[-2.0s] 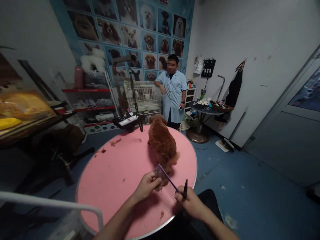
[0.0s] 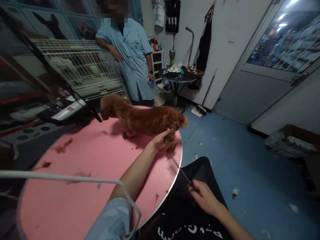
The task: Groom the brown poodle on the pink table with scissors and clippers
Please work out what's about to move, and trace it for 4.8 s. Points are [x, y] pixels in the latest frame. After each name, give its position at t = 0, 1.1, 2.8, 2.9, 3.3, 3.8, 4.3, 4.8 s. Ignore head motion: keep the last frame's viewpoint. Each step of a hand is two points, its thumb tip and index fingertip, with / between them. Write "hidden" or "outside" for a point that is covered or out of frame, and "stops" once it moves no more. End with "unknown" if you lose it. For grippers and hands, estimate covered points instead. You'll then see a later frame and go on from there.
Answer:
brown poodle: [145, 121] [147, 123] [153, 123] [154, 123] [155, 121] [153, 122] [158, 123] [160, 120]
purple grooming comb: [182, 173] [192, 181] [184, 184] [191, 191] [198, 186] [195, 188] [197, 187] [198, 156]
curved steel scissors: hidden [202, 181] [200, 190] [199, 190] [206, 186] [202, 185] [202, 182] [204, 180]
left hand: [170, 129]/[173, 133] [163, 134]/[165, 136] [173, 132]/[186, 137] unknown
right hand: [189, 188]/[189, 193] [193, 189]/[191, 193] [193, 185]/[181, 183] [194, 184]/[183, 184] [199, 185]/[188, 183] [194, 182]/[187, 183] [194, 182]/[187, 183] [209, 166]/[202, 162]

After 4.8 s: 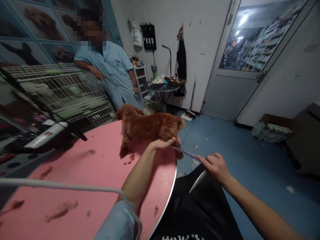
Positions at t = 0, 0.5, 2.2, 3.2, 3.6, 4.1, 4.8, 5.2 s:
brown poodle: [149, 127] [145, 126] [139, 130] [140, 126] stops
purple grooming comb: [191, 156] [201, 155] [152, 188] stops
curved steel scissors: [201, 179] [209, 170] [191, 178] [185, 159] [183, 156] [184, 157] [185, 151] [182, 150]
left hand: [176, 138]/[178, 145] [173, 135]/[177, 142] [176, 133]/[178, 139] [173, 127]/[174, 135] [171, 127]/[172, 134] [171, 127]/[171, 135] [170, 126]/[171, 134] [168, 123]/[169, 134]
right hand: [203, 163]/[196, 161] [194, 167]/[193, 169] [182, 177]/[184, 186] [185, 168]/[183, 163] [184, 167]/[182, 162] [185, 167]/[182, 162] [183, 155]/[181, 150] [180, 155]/[178, 148]

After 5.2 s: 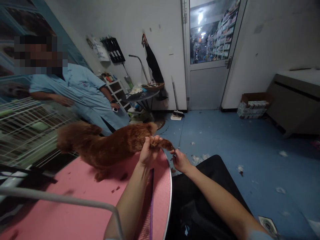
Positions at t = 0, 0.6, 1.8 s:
right hand: [174, 159]/[169, 154] [173, 160]/[169, 155] [181, 157]/[178, 153]

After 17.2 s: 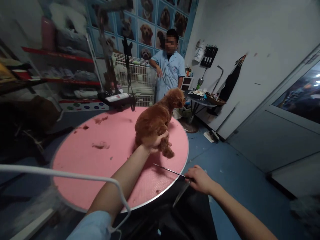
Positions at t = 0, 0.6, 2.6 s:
purple grooming comb: [173, 172] [163, 177] [166, 179]
curved steel scissors: [183, 191] [179, 169] [188, 156]
right hand: [186, 180]/[184, 180] [177, 186]/[176, 178] [202, 164]/[195, 162]

